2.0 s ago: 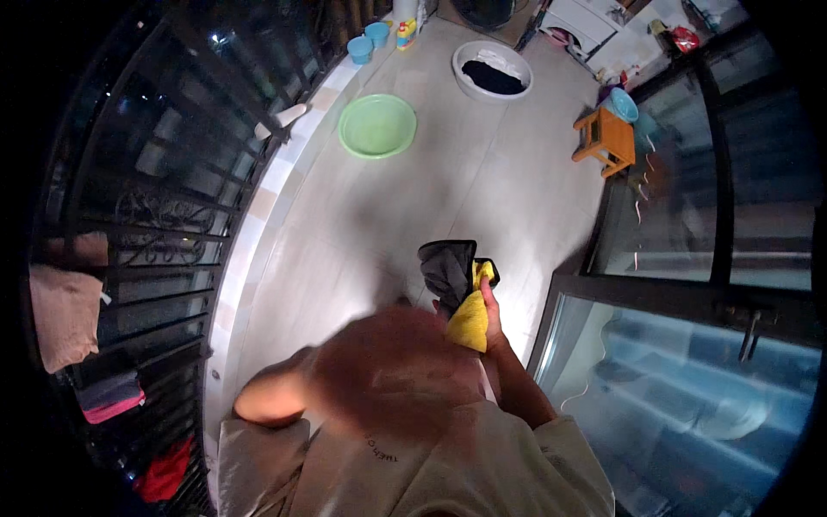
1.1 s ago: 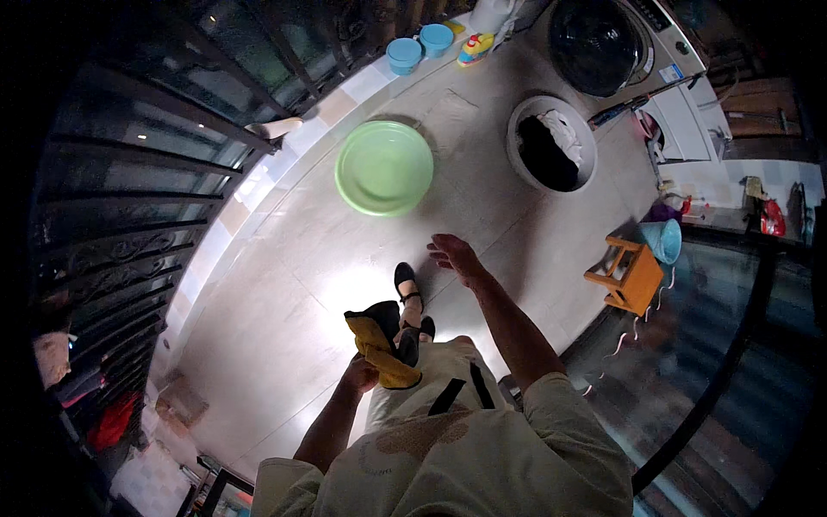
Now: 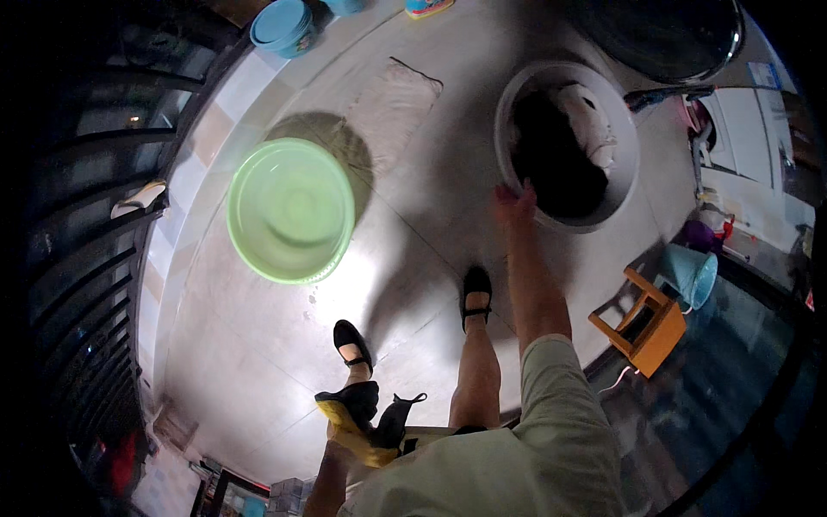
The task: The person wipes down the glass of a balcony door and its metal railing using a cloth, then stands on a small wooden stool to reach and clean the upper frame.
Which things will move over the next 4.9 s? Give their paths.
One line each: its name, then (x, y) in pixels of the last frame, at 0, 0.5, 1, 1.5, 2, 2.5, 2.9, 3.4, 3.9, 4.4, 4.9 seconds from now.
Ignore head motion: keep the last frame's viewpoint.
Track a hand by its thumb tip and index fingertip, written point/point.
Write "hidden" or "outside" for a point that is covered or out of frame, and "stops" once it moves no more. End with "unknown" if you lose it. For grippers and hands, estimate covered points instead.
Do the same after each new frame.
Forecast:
yellow and gray cloth: (362, 423) (367, 426) (361, 428) (358, 422) (351, 422) (371, 434) (362, 447) (477, 384) (585, 366) (587, 371) (540, 391)
green plastic basin: (289, 211) (289, 211) (330, 221) (425, 219) (469, 181) (463, 169) stops
white basin of laundry: (567, 146) (593, 119) stops
left hand: (350, 417)/(357, 404) (344, 416)/(353, 403) (339, 415)/(350, 404) (334, 407)/(348, 399) (331, 406)/(345, 398) (371, 424)/(401, 414) (354, 455)/(370, 422) (458, 386)/(471, 381) (595, 371)/(577, 341) (589, 382)/(587, 373) (534, 408)/(530, 393)
right hand: (531, 180)/(515, 179) (378, 200)/(386, 190) (382, 256)/(387, 250) (452, 290)/(456, 275) (460, 252)/(467, 241) (534, 335)/(529, 328) (559, 382)/(553, 376) (678, 355)/(670, 352) (672, 293)/(667, 291) (649, 347)/(652, 347) (635, 357)/(629, 343)

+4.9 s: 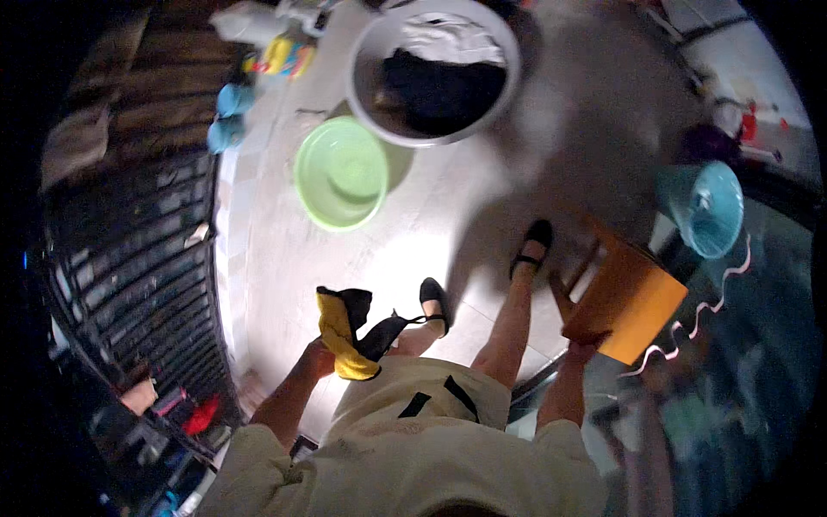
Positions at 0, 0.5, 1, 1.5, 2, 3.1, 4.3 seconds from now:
yellow and gray cloth: (353, 335) (319, 368) (309, 391) (285, 394) (290, 391) (277, 359) (136, 283)
small wooden stool: (620, 295) (562, 270) (359, 272) (262, 297) (266, 272) (273, 225) (215, 259)
left hand: (328, 343)/(341, 334) (313, 384)/(320, 369) (312, 405)/(313, 388) (287, 404)/(286, 391) (290, 403)/(292, 392) (275, 373)/(277, 363) (137, 326)/(125, 322)
right hand: (611, 332)/(603, 311) (574, 279)/(578, 267) (397, 300)/(390, 284) (279, 304)/(275, 285) (273, 273)/(278, 261) (278, 208)/(280, 207) (135, 288)/(132, 272)

